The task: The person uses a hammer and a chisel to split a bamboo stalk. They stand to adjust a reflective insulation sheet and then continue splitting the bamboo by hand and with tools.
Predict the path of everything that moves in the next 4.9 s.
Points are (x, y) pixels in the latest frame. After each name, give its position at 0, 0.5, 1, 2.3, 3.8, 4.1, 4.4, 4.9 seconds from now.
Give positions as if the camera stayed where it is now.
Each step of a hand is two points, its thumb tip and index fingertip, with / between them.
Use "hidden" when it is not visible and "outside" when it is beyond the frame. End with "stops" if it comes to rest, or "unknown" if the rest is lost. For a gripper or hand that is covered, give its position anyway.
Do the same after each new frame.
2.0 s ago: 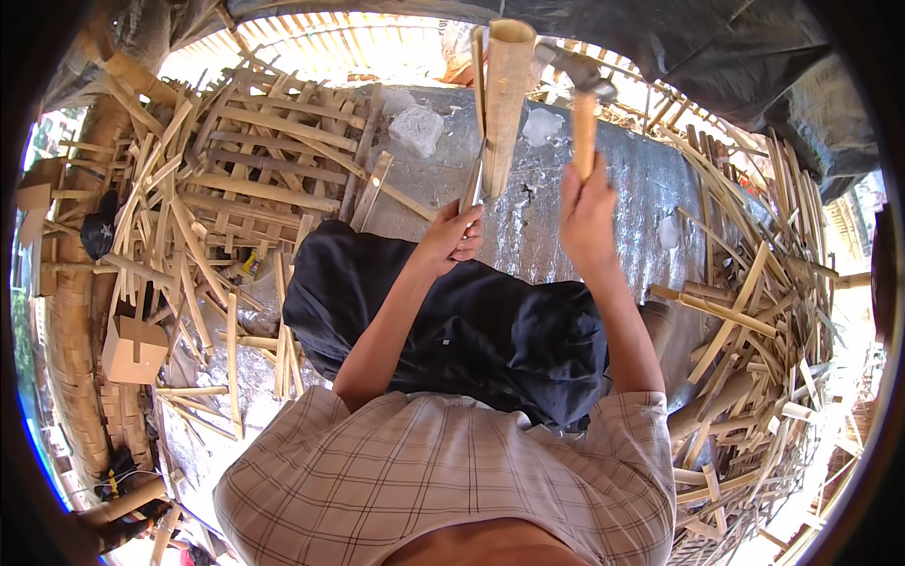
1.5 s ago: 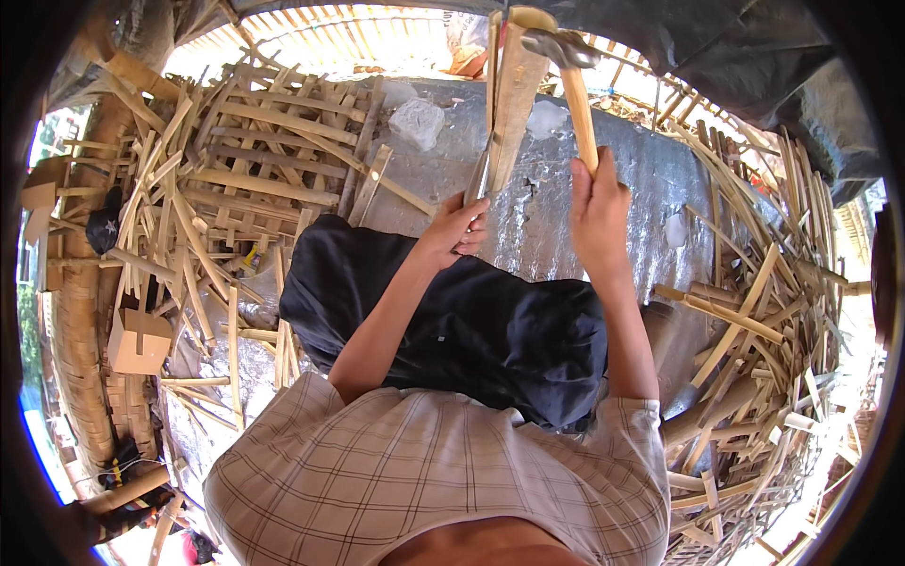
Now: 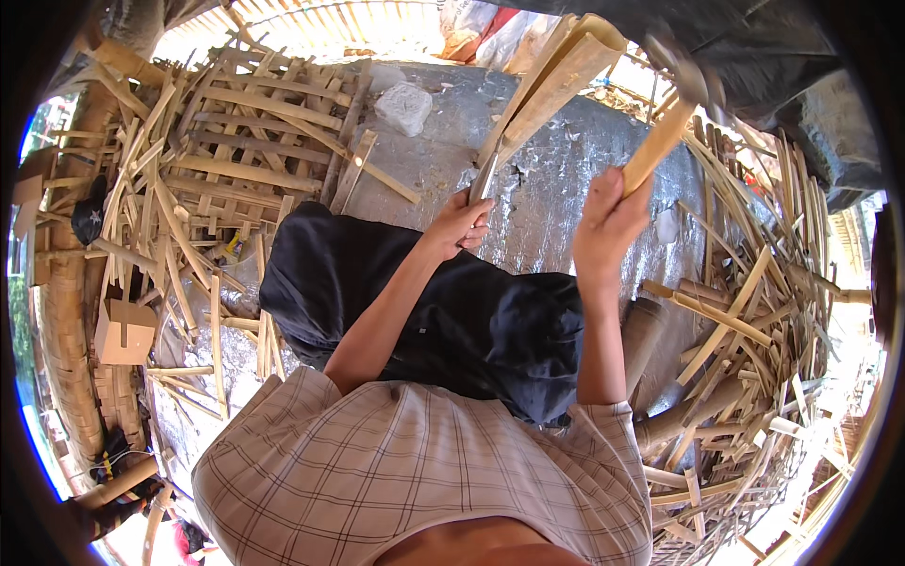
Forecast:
claw hammer with wooden handle: (662, 139) (637, 121) (605, 97) (518, 195) (512, 164) (514, 185) stops
metal splitting knife: (485, 174) (476, 164) (489, 173) (476, 207) (460, 219) (459, 206) (468, 123) (485, 109)
wide split bamboo section: (557, 88) (531, 75) (559, 85) (590, 116) (596, 194) stops
flat bamboo strip: (526, 88) (505, 73) (530, 92) (491, 95) hidden hidden hidden hidden
left hand: (494, 201)/(482, 206) (487, 194)/(478, 197) (498, 204)/(489, 207) (487, 232)/(486, 232) (465, 261)/(462, 259) (466, 242)/(463, 236) (468, 151)/(462, 150) (471, 134)/(462, 130)
right hand: (603, 167)/(608, 177) (604, 165)/(607, 172) (589, 151)/(595, 160) (531, 223)/(540, 227) (526, 185)/(530, 171) (523, 205)/(535, 200) (527, 189)/(537, 189) (529, 143)/(529, 133)

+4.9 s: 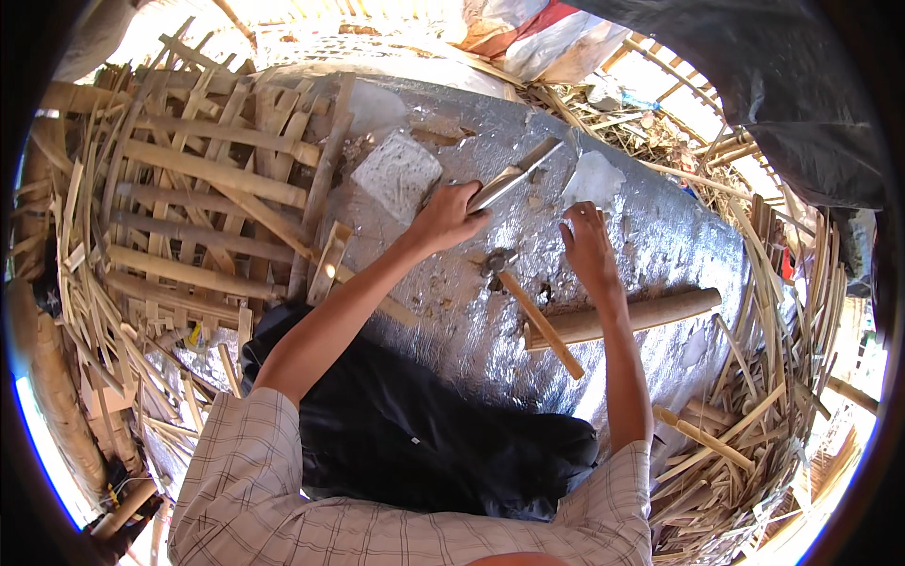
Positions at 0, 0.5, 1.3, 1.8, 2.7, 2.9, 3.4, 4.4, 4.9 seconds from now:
metal splitting knife: (512, 177) (526, 203) (521, 197) stops
flat bamboo strip: hidden (522, 98) (522, 98) (522, 98) (520, 128) (509, 128) (579, 150) (653, 120) hidden
narrow bamboo strip: hidden (585, 128) (585, 128) (585, 128) (585, 128) (585, 128) (585, 136) (646, 108) hidden
left hand: (487, 213)/(475, 204) (506, 231)/(481, 221) (441, 139)/(428, 130) (483, 128)/(466, 130) (491, 146)/(481, 144) (484, 143)/(476, 140) (483, 147)/(477, 138) (481, 140)/(477, 136) (469, 142)/(464, 141)
right hand: (564, 229)/(567, 214) (562, 243)/(557, 212) (564, 254)/(558, 233) (554, 246)/(553, 219) (508, 143)/(526, 145) (497, 150)/(511, 150) (607, 190)/(612, 184) (681, 147)/(679, 136) (788, 428)/(796, 412)

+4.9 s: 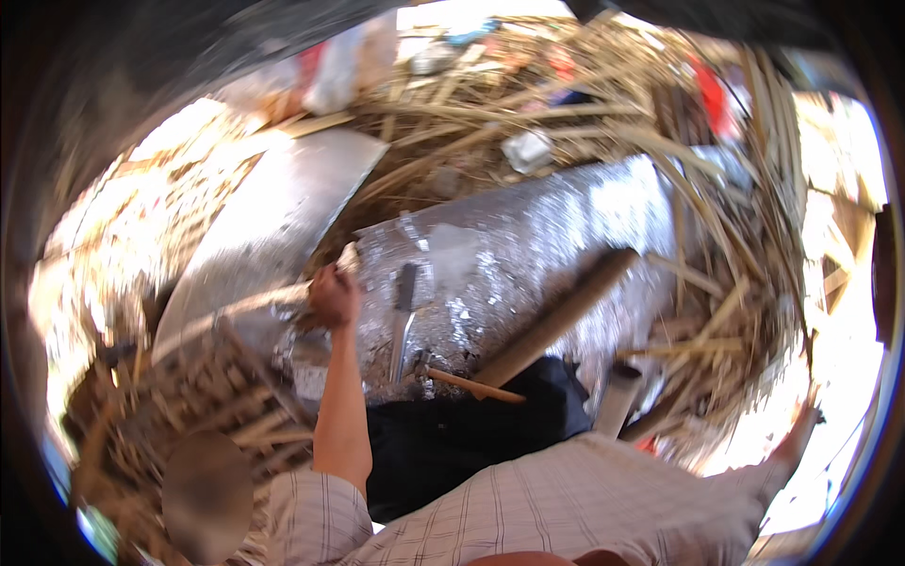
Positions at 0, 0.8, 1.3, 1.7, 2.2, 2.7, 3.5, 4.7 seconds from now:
pale bamboo strip: (304, 127) (304, 127) (304, 127) (304, 127) (304, 127) (291, 135) (276, 137) hidden
left hand: (340, 271)/(336, 267) (363, 274)/(359, 281) (357, 291)/(353, 295) (359, 291)/(355, 294) (358, 294)/(356, 294) (357, 298)/(356, 298) (352, 282)/(351, 289) (370, 447)/(374, 446)
right hand: (757, 341)/(765, 319) (346, 141)/(342, 130) (317, 168)/(324, 134) (334, 149)/(314, 113) (340, 146)/(323, 114) (338, 126)/(335, 118) (295, 131)/(298, 131) (668, 390)/(687, 381)

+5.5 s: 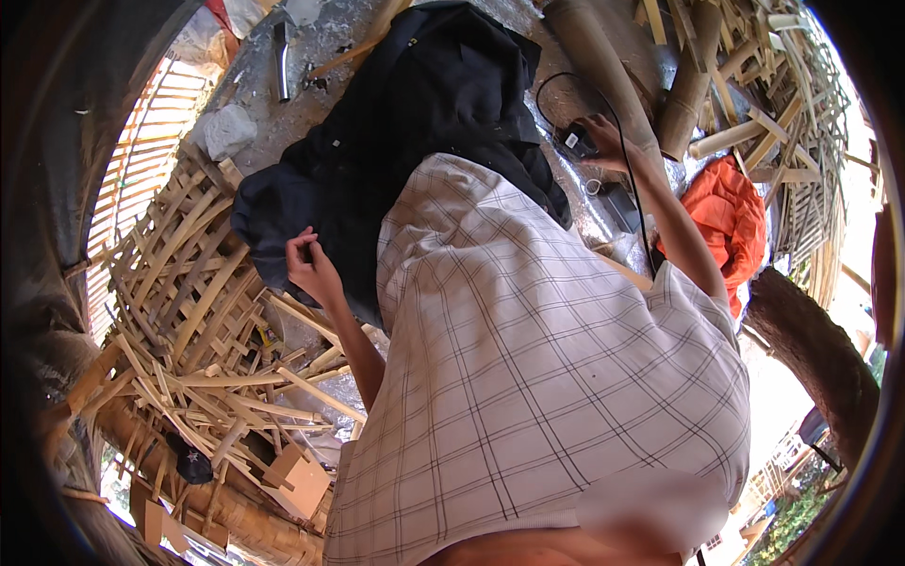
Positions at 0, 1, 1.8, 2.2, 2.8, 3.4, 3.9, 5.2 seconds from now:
small black device with cable: (577, 140) (596, 156) (578, 150) (579, 165) (591, 155) (603, 176) (615, 183) (610, 179)
left hand: (312, 243)/(314, 238) (305, 245)/(305, 239) (307, 242)/(307, 238) (307, 243)/(306, 237) (308, 242)/(307, 236) (366, 165)/(369, 157) (598, 184)/(606, 169) (599, 183)/(606, 168)
right hand: (583, 153)/(579, 121) (593, 174)/(585, 151) (588, 152)/(580, 151) (591, 184)/(569, 158) (591, 143)/(593, 137) (613, 171)/(629, 176) (616, 198)/(628, 189) (606, 231)/(611, 201)

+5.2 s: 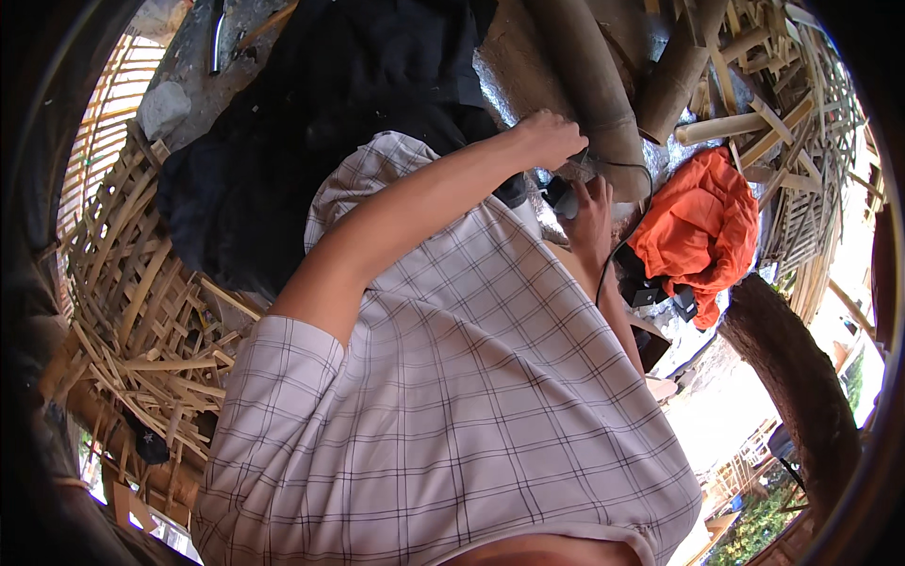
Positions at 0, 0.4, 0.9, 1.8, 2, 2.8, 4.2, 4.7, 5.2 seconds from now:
black jacket: (304, 120) (304, 120) (304, 120) (304, 120) (304, 120) (304, 120) (279, 99) (288, 154) (253, 24)
left hand: (562, 163)/(573, 147) (563, 164)/(576, 161) (566, 161)/(588, 153) (572, 158)/(583, 164) (570, 161)/(585, 165) (570, 161)/(579, 140) (214, 231)/(196, 214) (167, 217)/(161, 209) (131, 239)/(126, 241)
right hand: (566, 219)/(574, 185) (552, 212)/(570, 180) (585, 210)/(573, 213) (565, 216)/(579, 206) (605, 232)/(605, 227) (645, 209)/(645, 203) (645, 9)/outside unknown

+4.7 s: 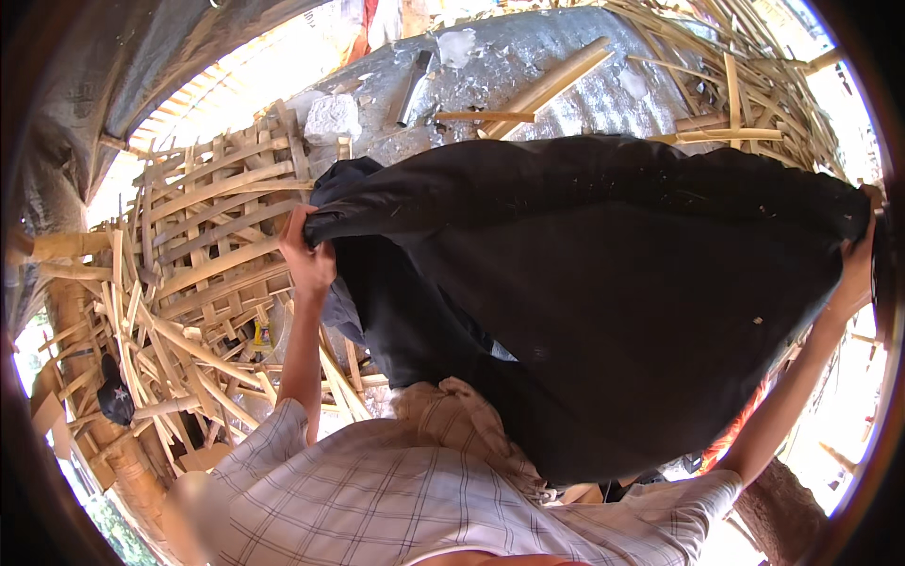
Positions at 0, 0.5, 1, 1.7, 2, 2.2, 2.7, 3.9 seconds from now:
black jacket: (594, 269) (521, 127) (443, 118) (474, 252) (523, 332) (540, 300) (477, 272) (490, 284)
left hand: (323, 229)/(312, 216) (276, 221)/(268, 219) (287, 227)/(277, 210) (264, 340)/(246, 310) (303, 414)/(276, 384) (345, 410)/(306, 395) (420, 401)/(379, 403) (364, 381)/(359, 365)

